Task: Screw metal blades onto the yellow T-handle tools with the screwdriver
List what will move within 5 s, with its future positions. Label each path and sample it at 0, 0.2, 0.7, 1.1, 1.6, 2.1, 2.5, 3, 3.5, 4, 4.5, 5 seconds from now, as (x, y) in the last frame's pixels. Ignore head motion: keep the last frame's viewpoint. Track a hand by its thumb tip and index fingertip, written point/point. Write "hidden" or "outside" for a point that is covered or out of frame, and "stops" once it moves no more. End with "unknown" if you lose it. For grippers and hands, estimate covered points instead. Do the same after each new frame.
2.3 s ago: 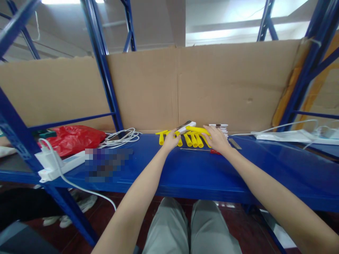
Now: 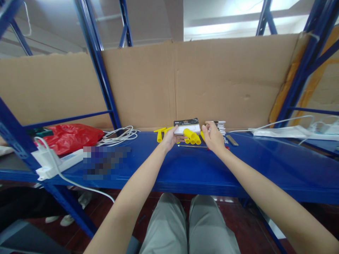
yellow T-handle scraper: (188, 133) (190, 135) (186, 135) (188, 133) (189, 134) (188, 138) (171, 130) (173, 133) (176, 134) (177, 135) (178, 136) (178, 138)
black and white card sleeve: (187, 126) (188, 128) (185, 127) (186, 126) (187, 128) (186, 131) (187, 136) (206, 126) (210, 121) (214, 119) stops
left hand: (177, 125)/(185, 127) (178, 125)/(186, 128) (170, 119)/(182, 125) (170, 120)/(181, 122) (175, 122)/(182, 123) (180, 127)/(185, 125) (181, 128)/(177, 127) (178, 128)/(173, 130) (180, 131)/(177, 131) (181, 131)/(179, 131) (182, 132)/(180, 131) (182, 134)/(179, 128)
right hand: (203, 126)/(202, 124) (199, 129)/(200, 134) (193, 132)/(197, 136) (195, 130)/(197, 134) (196, 130)/(196, 132) (192, 134)/(191, 136) (193, 133)/(193, 136) (214, 126)/(217, 121) (215, 120)/(216, 118) (217, 119)/(219, 117) (218, 122)/(219, 116) (222, 123)/(221, 118)

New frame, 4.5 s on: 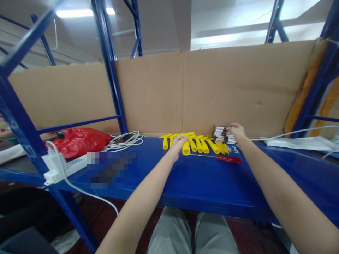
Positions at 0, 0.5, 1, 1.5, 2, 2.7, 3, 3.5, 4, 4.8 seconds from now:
yellow T-handle scraper: (185, 143) (185, 146) (183, 148) (180, 154) stops
red-handled screwdriver: (218, 159) (218, 159) (218, 159) (218, 158) (221, 154) (223, 147) (223, 148) (221, 143) (222, 145) (222, 146)
left hand: (189, 139)/(187, 139) (189, 141)/(186, 135) (189, 142)/(185, 137) (188, 144)/(187, 142) (184, 145)/(186, 145) (186, 146)/(187, 146) (188, 146)/(187, 146) (185, 148)/(186, 147) stops
right hand: (226, 129)/(228, 123) (232, 131)/(231, 125) (226, 144)/(224, 145) (222, 160)/(223, 159) (222, 157)/(224, 156) (225, 150)/(227, 149) (225, 150)/(226, 149) (225, 145)/(222, 145) (223, 147)/(225, 146) (227, 148)/(225, 149)

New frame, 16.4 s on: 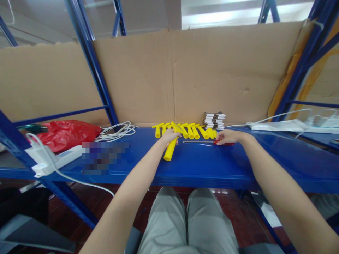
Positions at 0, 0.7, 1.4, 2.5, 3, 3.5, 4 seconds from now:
yellow T-handle scraper: (172, 143) (173, 142) (216, 137) (219, 138) (217, 138) (215, 137) (182, 132)
red-handled screwdriver: (213, 142) (223, 140) stops
left hand: (181, 136)/(181, 134) (182, 135)/(181, 134) (224, 133)/(225, 130) (227, 134)/(227, 131) (227, 131)/(225, 131) (221, 132)/(223, 131) (189, 123)/(190, 120)
right hand: (215, 146)/(217, 144) (223, 142)/(225, 140) (229, 133)/(229, 137) (228, 132)/(227, 135) (227, 135)/(225, 135) (229, 134)/(229, 136) (228, 137)/(228, 139)

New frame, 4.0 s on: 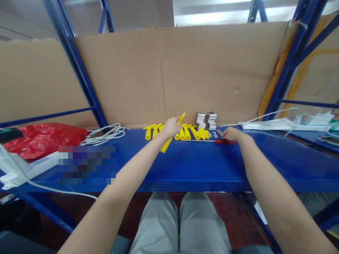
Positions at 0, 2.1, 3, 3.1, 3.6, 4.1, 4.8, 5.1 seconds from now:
yellow T-handle scraper: (173, 133) (173, 142) (163, 132) (162, 134) (160, 141) stops
red-handled screwdriver: (215, 142) (215, 142) (215, 142) (215, 142) (211, 140) (207, 134) (203, 132) (203, 133)
left hand: (180, 125)/(182, 121) (180, 141)/(186, 133) (168, 124)/(166, 121) (168, 126)/(166, 123) (167, 131)/(165, 129) (167, 137)/(167, 131) stops

